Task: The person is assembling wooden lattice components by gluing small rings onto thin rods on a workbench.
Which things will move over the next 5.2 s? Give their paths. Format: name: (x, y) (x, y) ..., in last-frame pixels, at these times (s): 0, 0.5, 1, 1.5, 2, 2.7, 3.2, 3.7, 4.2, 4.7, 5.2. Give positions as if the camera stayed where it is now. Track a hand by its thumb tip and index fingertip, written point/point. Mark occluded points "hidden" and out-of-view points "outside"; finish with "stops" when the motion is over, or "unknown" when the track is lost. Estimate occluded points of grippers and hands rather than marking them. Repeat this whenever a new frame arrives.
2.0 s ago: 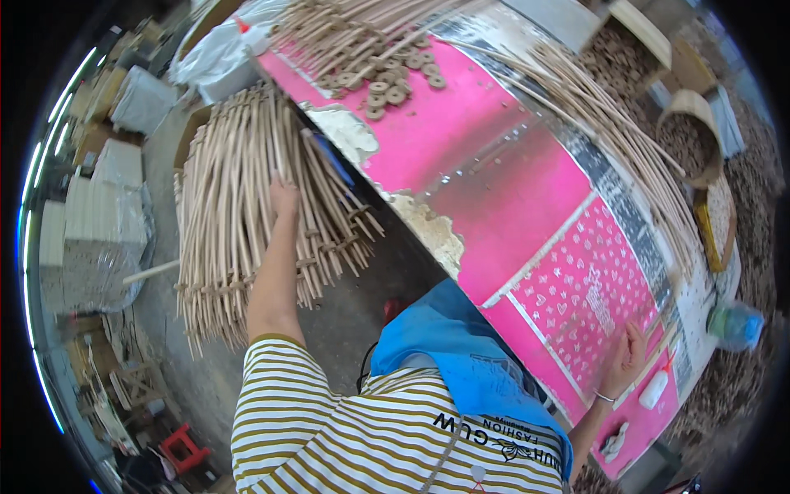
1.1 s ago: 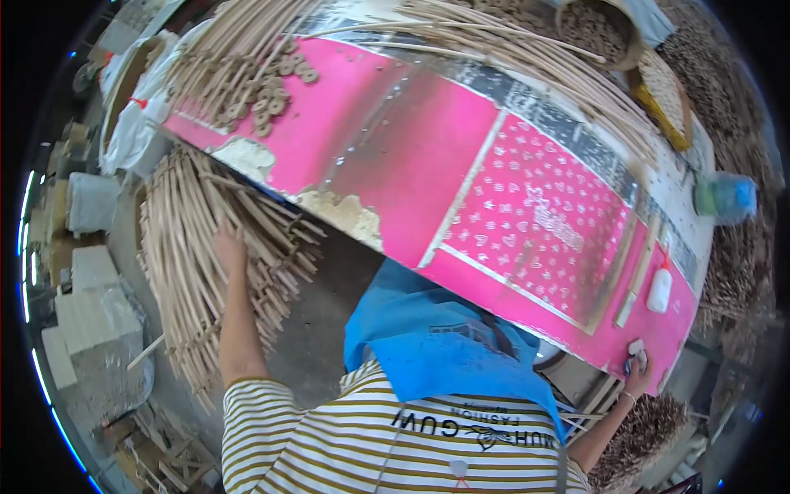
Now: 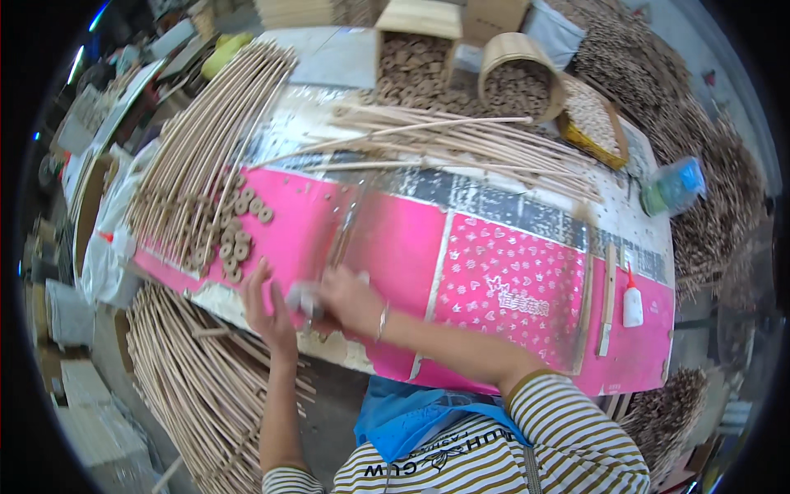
white work glove with blue cuff: (306, 299) (641, 324) (644, 339) (644, 339) (644, 339) (644, 339) (644, 339) (644, 339) (649, 337) (653, 294) (574, 213)
bunch of ball-tipped wooden rods: (457, 144) (457, 144) (463, 141) (490, 138) (512, 160) (494, 291) (477, 290) (477, 298) (501, 312) (483, 314) (478, 313)
left hand: (274, 283)/(265, 263) (320, 153)/(328, 131) (330, 127)/(338, 123) (392, 117)/(416, 99) (414, 140)/(452, 123) (405, 288)/(444, 252) (432, 287)/(456, 250) (456, 292)/(461, 254) (468, 314)/(484, 286) (460, 318)/(480, 293) (462, 322)/(485, 297)
right hand: (328, 304)/(318, 294) (632, 347)/(643, 336) (567, 327)/(566, 315) (513, 337)/(519, 332) (525, 350)/(526, 342) (517, 337)/(529, 307) (513, 329)/(513, 306) (517, 336)/(508, 318) (635, 323)/(648, 314) (637, 306)/(642, 302) (572, 211)/(578, 208)

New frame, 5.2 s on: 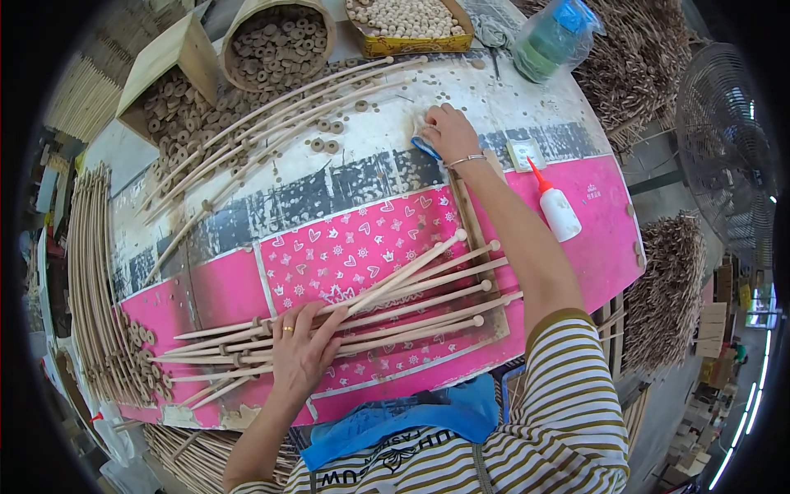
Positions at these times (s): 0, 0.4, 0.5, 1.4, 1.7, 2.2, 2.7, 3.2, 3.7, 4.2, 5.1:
white work glove with blue cuff: (423, 135) (472, 205) (503, 194) (195, 271) (200, 303) (610, 240) (586, 248) stops
bunch of ball-tipped wooden rods: (352, 321) (308, 333) (297, 335) (292, 335) (311, 326) (337, 312) (339, 318) (353, 317) (349, 305) (351, 306) (359, 299)
left hand: (335, 343)/(340, 311) (349, 324)/(350, 292) (338, 324)/(337, 287) (362, 321)/(359, 294) (347, 325)/(339, 296) (302, 334)/(312, 288) (271, 321)/(292, 277) (237, 267)/(255, 238) (278, 274)/(285, 241) (273, 288)/(272, 263) (309, 279)/(310, 222)
right hand: (424, 131)/(429, 124) (475, 205)/(479, 194) (515, 192)/(519, 184) (196, 281)/(196, 270) (200, 305)/(203, 293) (612, 241)/(620, 231) (405, 374)/(389, 356) (417, 336)/(400, 328) (421, 261)/(420, 246) (411, 248)/(412, 244) (450, 250)/(449, 247)

